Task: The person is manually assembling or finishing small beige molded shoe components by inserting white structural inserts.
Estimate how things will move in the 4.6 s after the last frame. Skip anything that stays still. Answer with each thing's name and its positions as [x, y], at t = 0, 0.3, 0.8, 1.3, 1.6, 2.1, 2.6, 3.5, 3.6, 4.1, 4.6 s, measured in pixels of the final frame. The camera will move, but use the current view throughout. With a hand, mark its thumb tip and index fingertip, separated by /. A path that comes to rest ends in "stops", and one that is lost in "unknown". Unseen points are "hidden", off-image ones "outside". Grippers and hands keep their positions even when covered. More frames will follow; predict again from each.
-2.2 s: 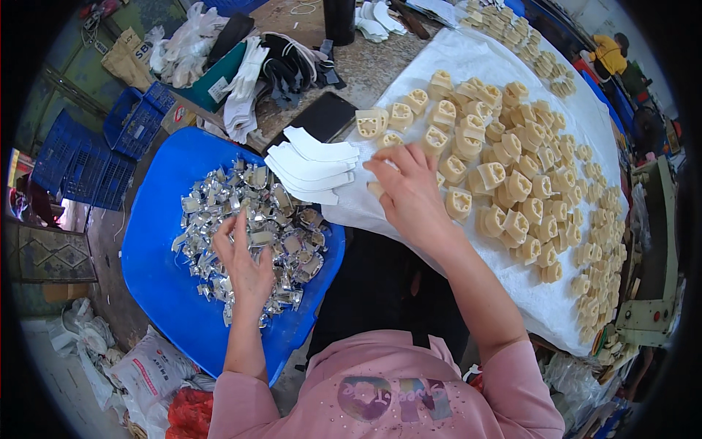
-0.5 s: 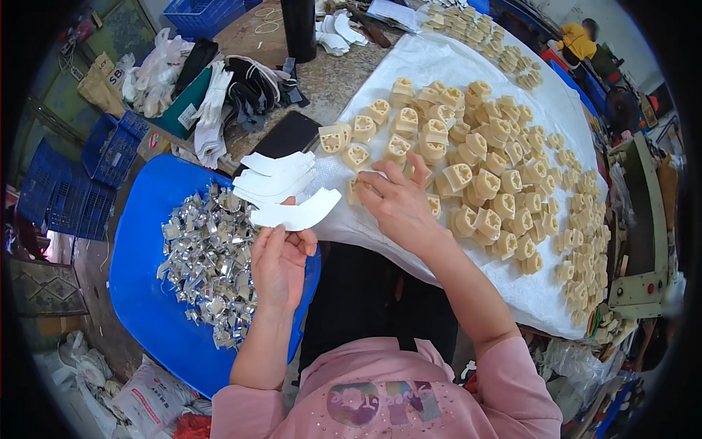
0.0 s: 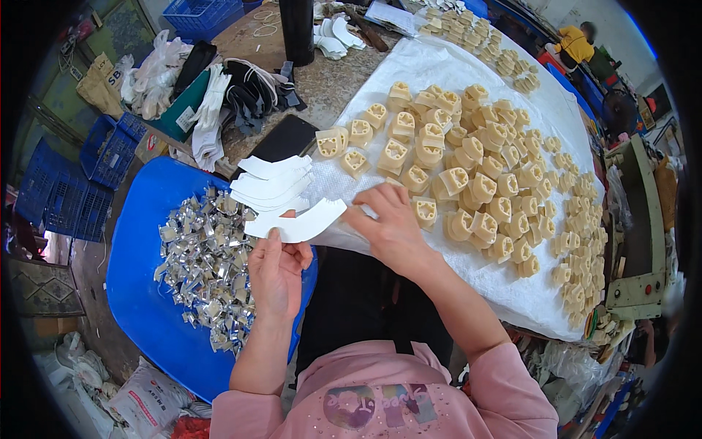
beige molded heel: [360, 215] [386, 267] [404, 274] [398, 269] [397, 258] [389, 254] [399, 264] [399, 271] [395, 266] [395, 266] [412, 277]
curved white and silver strip: [298, 225] [335, 241] [376, 251] [370, 257] [372, 246] [377, 257] [392, 260] [389, 259] [386, 254] [413, 251] [421, 270]
left hand: [273, 231]/[294, 216] [321, 240]/[340, 225] [354, 259]/[378, 243] [372, 266]/[384, 243] [356, 253]/[365, 232] [376, 262]/[381, 240] [383, 268]/[384, 249] [385, 272]/[391, 269] [377, 268]/[392, 268] [389, 271]/[389, 274] [397, 287]/[406, 284]
right hand: [368, 224]/[348, 206] [393, 262]/[397, 244] [409, 272]/[424, 261] [405, 266]/[415, 255] [407, 266]/[416, 252] [407, 275]/[402, 263] [413, 273]/[408, 262] [398, 277]/[401, 265] [400, 274]/[401, 260] [414, 280]/[413, 255] [436, 281]/[421, 270]

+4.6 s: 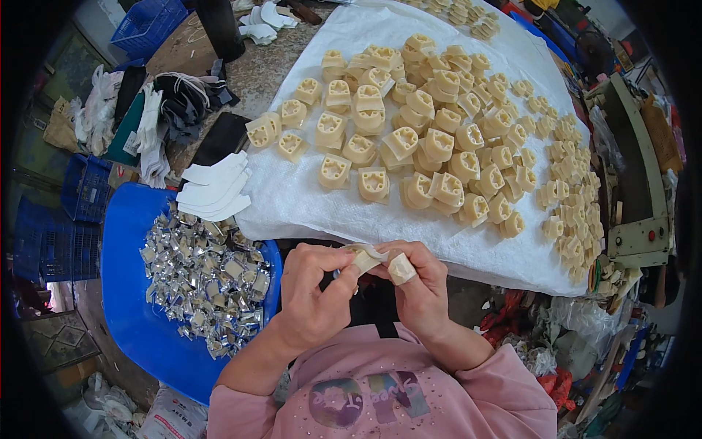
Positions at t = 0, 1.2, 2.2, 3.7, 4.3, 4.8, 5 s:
beige molded heel: [364, 260] [357, 252] [367, 256] [351, 258] [353, 238] [358, 260] [351, 253]
curved white and silver strip: [373, 251] [366, 257] [353, 258] [346, 253] [349, 236] [355, 276] [352, 271]
left hand: [351, 274]/[355, 270] [356, 256]/[349, 245] [364, 294]/[364, 273] [352, 253]/[340, 211] [367, 296]/[321, 200] [347, 273]/[358, 235] [355, 267]/[348, 232]
right hand: [394, 261]/[375, 251] [374, 252]/[366, 241] [374, 274]/[368, 219] [362, 262]/[344, 231] [357, 251]/[359, 231] [369, 242]/[365, 249] [360, 233]/[358, 238]

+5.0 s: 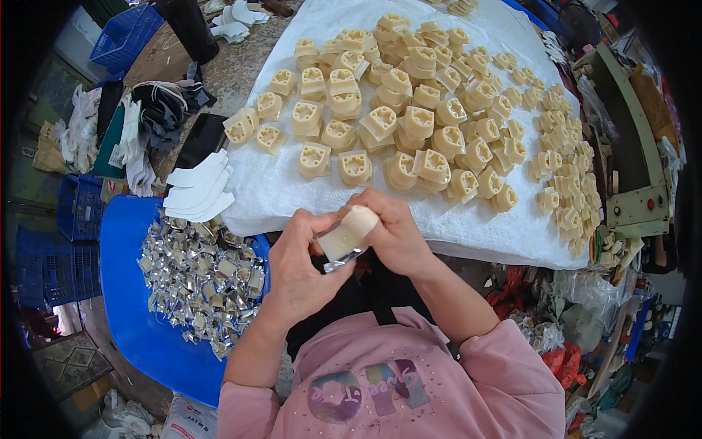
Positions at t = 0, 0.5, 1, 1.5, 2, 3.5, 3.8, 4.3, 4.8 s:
beige molded heel: [340, 241] [347, 233] [329, 232] [177, 260] hidden hidden hidden hidden hidden
curved white and silver strip: [342, 260] [356, 249] [336, 249] [182, 268] hidden hidden hidden hidden hidden
stack of curved white strips: [199, 189] [199, 189] [199, 189] [199, 189] [193, 186] [231, 162] [238, 155] [203, 170] [194, 178]
curved white and silver strip: hidden hidden hidden hidden hidden [271, 180] [307, 131] [318, 115] [249, 203]
left hand: [345, 256]/[334, 220] [359, 241]/[329, 221] [345, 241]/[311, 220] [195, 278]/[171, 256] [233, 211]/[231, 190] [213, 157]/[210, 174] [216, 151]/[212, 170] [184, 179]/[153, 162] [247, 207]/[260, 195]
right hand: [346, 220]/[345, 225] [359, 208]/[341, 207] [339, 229]/[328, 204] [260, 174]/[237, 160] [216, 162]/[207, 156] [252, 189]/[243, 183] [307, 148]/[311, 121] [317, 121]/[334, 94] [268, 206]/[267, 193]

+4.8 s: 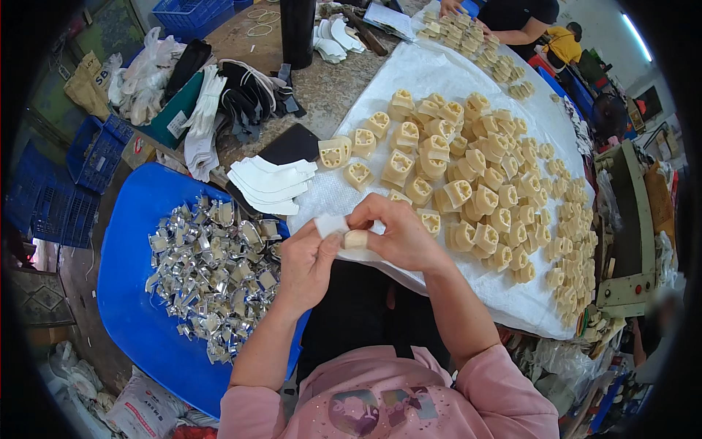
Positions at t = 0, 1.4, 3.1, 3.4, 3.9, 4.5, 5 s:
beige molded heel: [358, 175] [375, 232] [405, 262] [406, 259] [418, 284] [397, 259] [420, 288]
curved white and silver strip: [335, 228] [295, 235] [389, 262] [394, 262] [406, 284] [385, 270] [427, 278]
left hand: [338, 233]/[347, 224] [276, 236]/[296, 219] [387, 266]/[389, 255] [389, 274]/[399, 254] [410, 281]/[409, 275] [383, 273]/[393, 270] [403, 299]/[413, 297]
right hand: [352, 236]/[355, 224] [377, 239]/[366, 221] [414, 282]/[414, 274] [414, 274]/[412, 266] [417, 285]/[410, 279] [399, 305]/[409, 275] [449, 279]/[435, 269]

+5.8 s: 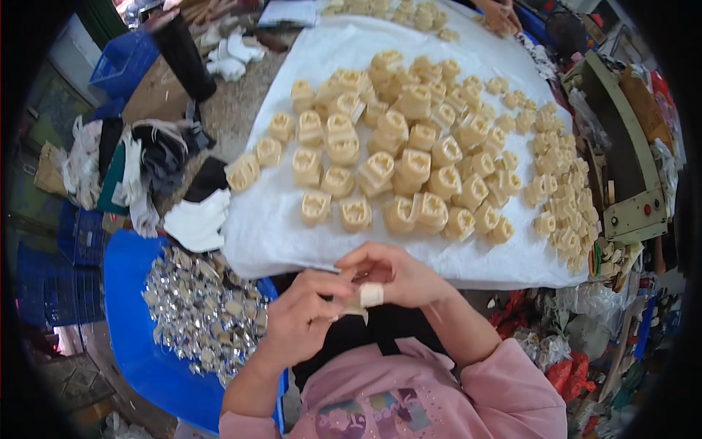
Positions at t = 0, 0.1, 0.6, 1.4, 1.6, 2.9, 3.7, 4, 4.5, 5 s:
beige molded heel: [348, 304] [339, 302] [351, 275] [345, 281] [352, 283] [332, 281] [340, 276] [335, 276] [342, 273] [327, 270]
curved white and silver strip: [355, 313] [348, 312] [347, 265] [331, 280] [336, 291] [324, 276] [335, 293] [337, 293] [352, 287] [336, 286]
left hand: [338, 305]/[333, 309] [338, 307]/[337, 311] [342, 276]/[339, 266] [345, 298]/[338, 293] [327, 301]/[328, 251] [331, 286]/[309, 239] [336, 291]/[326, 255] [334, 292]/[328, 257] [357, 279]/[326, 265] [339, 278]/[307, 263]
right hand: [354, 296]/[340, 268] [348, 302]/[339, 278] [354, 275]/[353, 260] [363, 286]/[345, 237] [351, 300]/[343, 262] [341, 288]/[317, 260] [352, 259]/[344, 253] [342, 262]/[342, 262] [350, 250]/[332, 247] [341, 260]/[324, 246]

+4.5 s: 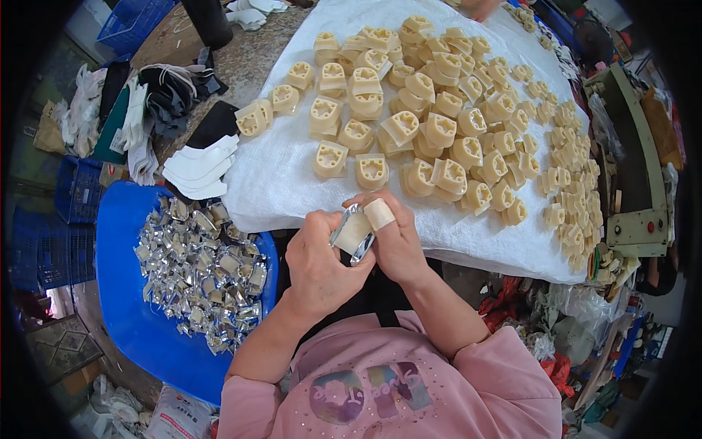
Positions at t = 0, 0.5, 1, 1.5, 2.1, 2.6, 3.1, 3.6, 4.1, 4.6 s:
stack of curved white strips: [201, 168] [201, 168] [201, 168] [202, 172] [241, 194] [264, 173] [258, 170] stops
beige molded heel: [352, 233] [337, 228] [184, 266] hidden hidden hidden hidden hidden hidden hidden
curved white and silver strip: [361, 249] [345, 246] [191, 273] hidden hidden hidden hidden hidden hidden hidden
curved white and silver strip: hidden hidden hidden hidden hidden [305, 159] [209, 190] [206, 194] [201, 181] [336, 212]
beige molded heel: [250, 121] [250, 121] [250, 121] [250, 121] [250, 121] [250, 121] [253, 122] [264, 102] [280, 104] [380, 209]
beige molded heel: [262, 112] [262, 112] [262, 112] [262, 112] [262, 112] [262, 112] [264, 109] [281, 110] [295, 106] hidden
left hand: [368, 241]/[339, 221] [349, 238]/[317, 218] [204, 279]/[185, 255] [187, 179]/[168, 172] [213, 178]/[217, 180] [222, 186]/[223, 166] [199, 187]/[221, 173] [195, 195]/[210, 176] [190, 191]/[222, 173] [327, 223]/[341, 202]
right hand: [365, 208]/[345, 204] [353, 219]/[337, 202] [263, 172]/[241, 156] [247, 164]/[227, 151] [262, 173]/[237, 169] [318, 141]/[313, 125] [275, 133]/[257, 120] [285, 119]/[256, 93] [295, 128]/[275, 98] [385, 228]/[361, 209]

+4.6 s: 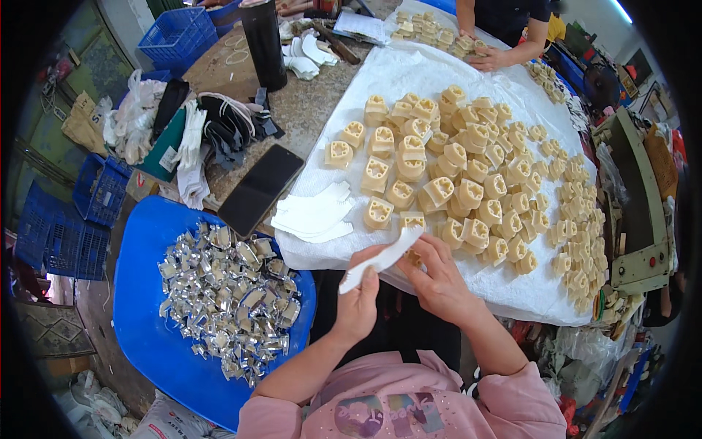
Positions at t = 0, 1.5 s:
curved white and silver strip: [381, 259] [382, 284]
beige molded heel: [415, 259] [419, 300]
left hand: [373, 268]/[384, 251] [382, 288]/[401, 270]
right hand: [418, 276]/[400, 258] [419, 298]/[433, 289]

